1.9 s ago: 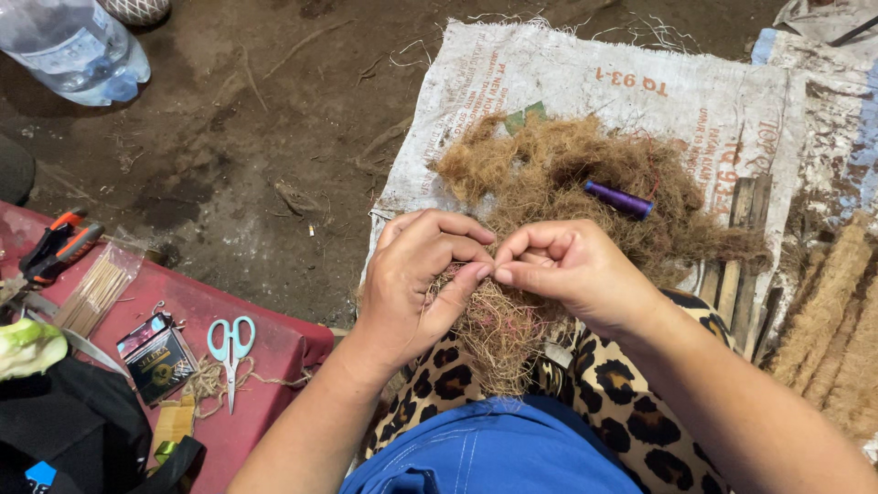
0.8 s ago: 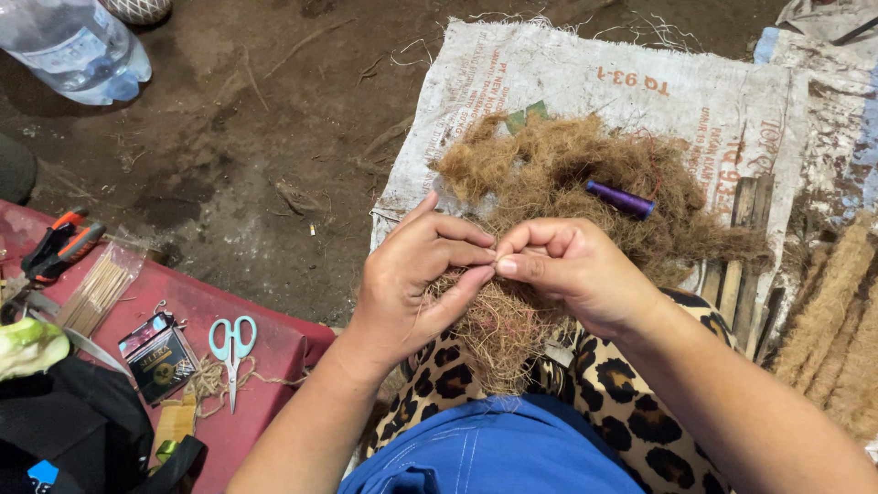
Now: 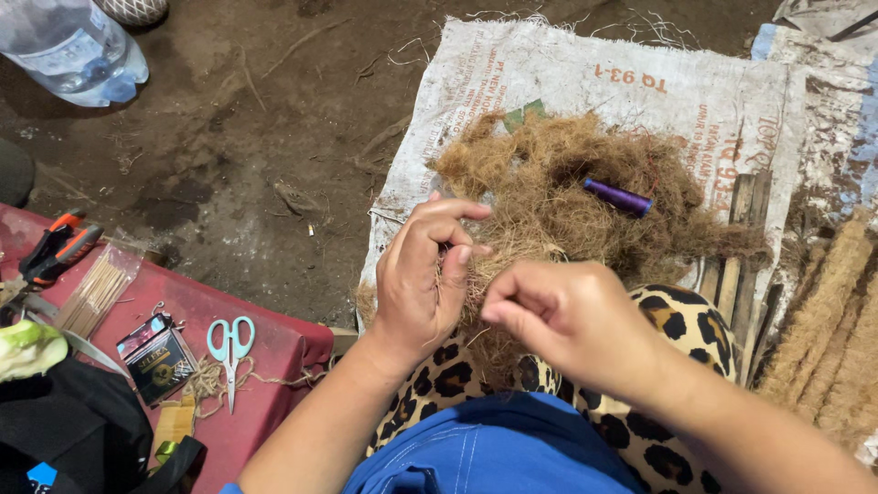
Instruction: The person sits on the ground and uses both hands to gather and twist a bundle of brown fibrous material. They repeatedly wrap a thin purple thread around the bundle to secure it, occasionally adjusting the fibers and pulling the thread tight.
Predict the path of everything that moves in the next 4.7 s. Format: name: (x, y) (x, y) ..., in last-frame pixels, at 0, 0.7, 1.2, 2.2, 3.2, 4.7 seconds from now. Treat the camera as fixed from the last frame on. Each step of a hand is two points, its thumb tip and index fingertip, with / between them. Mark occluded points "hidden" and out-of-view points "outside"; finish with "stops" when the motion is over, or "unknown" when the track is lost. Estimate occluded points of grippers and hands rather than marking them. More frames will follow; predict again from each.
brown coconut fiber bundle: (499, 291) (487, 278) (498, 279) (545, 274) (542, 271) (540, 268)
left hand: (468, 241)/(464, 241) (424, 266)/(423, 261) (464, 252)/(462, 252) (512, 202)/(535, 187) (498, 209)/(527, 183) (514, 252)/(498, 237)
right hand: (489, 313)/(498, 307) (465, 313)/(475, 308) (472, 314)/(483, 310) (504, 328)/(520, 325) (508, 338)/(518, 331) (488, 322)/(486, 311)

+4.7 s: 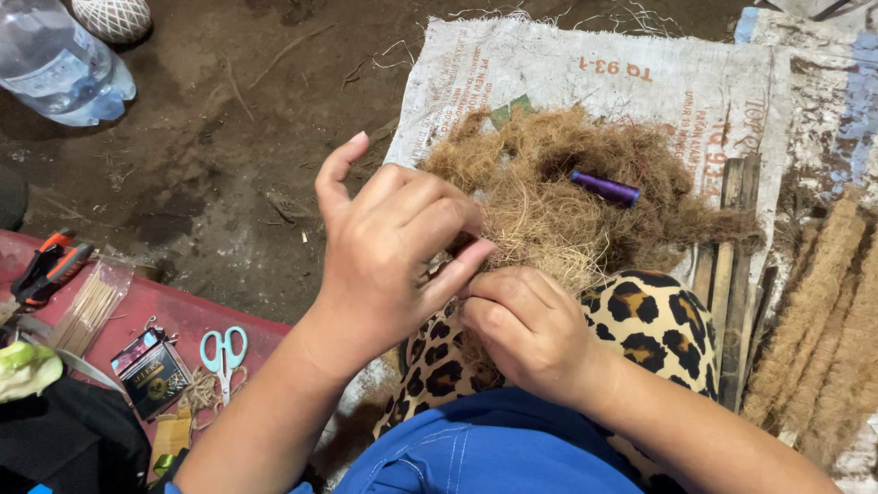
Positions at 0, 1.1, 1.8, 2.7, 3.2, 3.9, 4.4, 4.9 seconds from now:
brown coconut fiber bundle: (519, 261) (522, 264) (511, 264) (495, 297) (503, 310) stops
left hand: (491, 246)/(473, 232) (498, 223)/(495, 220) (493, 211)/(490, 216) (497, 207)/(493, 216) (511, 288)/(490, 268) (475, 257)/(484, 260) (472, 257)/(485, 251) (474, 270)/(486, 282)
right hand: (472, 316)/(468, 306) (477, 325)/(486, 318) (491, 332)/(506, 328) (494, 242)/(492, 228) (494, 239)/(495, 243) (484, 238)/(487, 243) (489, 233)/(489, 239) (487, 229)/(494, 232)

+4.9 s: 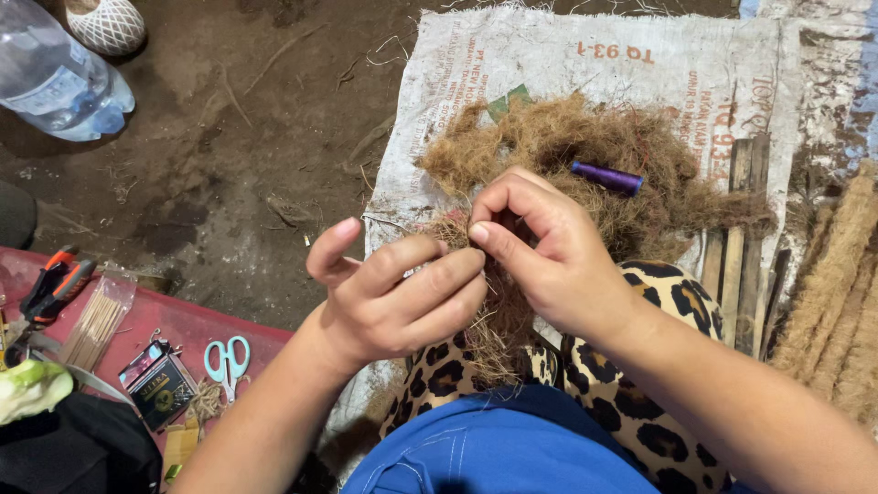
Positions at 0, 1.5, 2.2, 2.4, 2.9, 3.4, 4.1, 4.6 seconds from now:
left hand: (463, 271)/(475, 283) (460, 255)/(448, 239) (458, 249)/(448, 230) (455, 246)/(443, 229) (464, 243)/(450, 218) (468, 245)/(451, 213) (462, 241)/(443, 224) (461, 245)/(442, 225)
right hand: (474, 229)/(482, 231) (473, 257)/(482, 243) (492, 241)/(496, 235) (487, 254)/(491, 252) (486, 244)/(480, 266) (491, 233)/(503, 233) (475, 272)/(489, 236) (502, 241)/(502, 237)

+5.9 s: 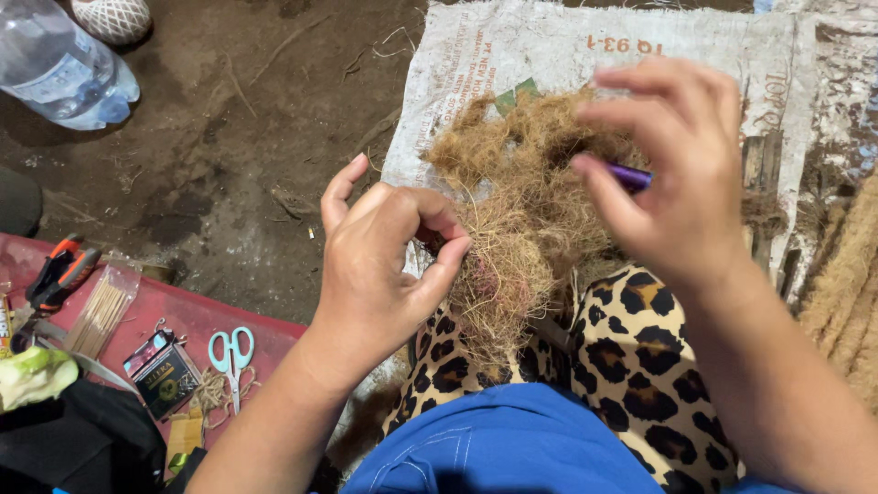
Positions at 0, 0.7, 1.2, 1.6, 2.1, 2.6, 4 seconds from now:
brown coconut fiber bundle: (499, 277) (488, 293) (486, 293) (486, 289) (484, 295) (482, 293) (488, 284)
right hand: (583, 149)/(590, 121) (475, 270)/(485, 257) (515, 279)/(497, 278) (520, 274)/(496, 279) (481, 261)/(478, 259) (497, 272)/(502, 258) (565, 236)/(583, 245)

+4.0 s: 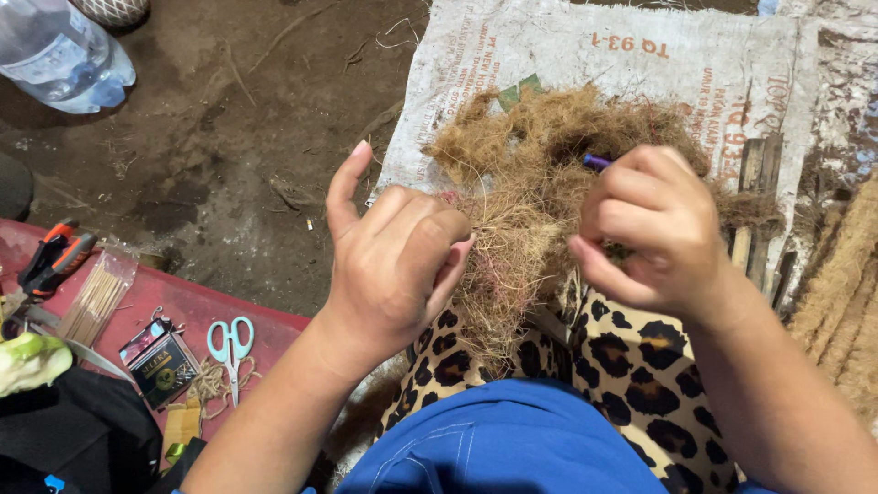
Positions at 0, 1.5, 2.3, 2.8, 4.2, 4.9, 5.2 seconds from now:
right hand: (575, 231)/(593, 240) (502, 234)/(506, 229) (498, 236)/(498, 225) (500, 238)/(496, 228) (504, 250)/(503, 230) (498, 246)/(509, 241) (500, 241)/(511, 241)

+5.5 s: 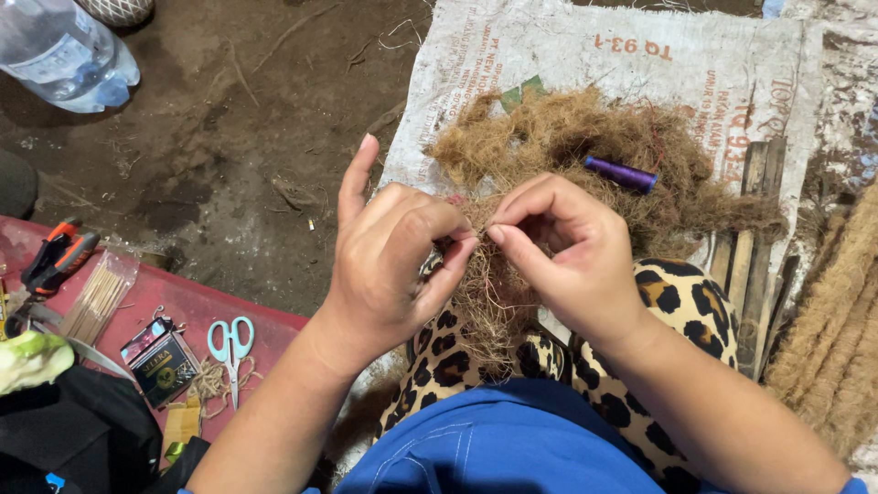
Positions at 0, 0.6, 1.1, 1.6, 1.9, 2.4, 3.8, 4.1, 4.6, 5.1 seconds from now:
brown coconut fiber bundle: (491, 288) (491, 291) (493, 291) (490, 293) (493, 288) (492, 290) (490, 280) (487, 280) (489, 290) (551, 237)
left hand: (469, 234)/(455, 228) (471, 233)/(453, 227) (470, 237)/(454, 229) (467, 234)/(453, 223) (468, 230)/(454, 224) (456, 236)/(453, 239) (456, 250)/(442, 255) (452, 258)/(438, 258) (510, 306)/(484, 235) (537, 254)/(539, 196)
right hand: (498, 234)/(505, 226) (491, 240)/(487, 227) (488, 236)/(488, 229) (488, 238)/(492, 228) (494, 238)/(492, 233) (486, 246)/(485, 245) (491, 213)/(498, 215) (490, 213)/(499, 211) (508, 234)/(510, 228) (579, 229)/(581, 154)

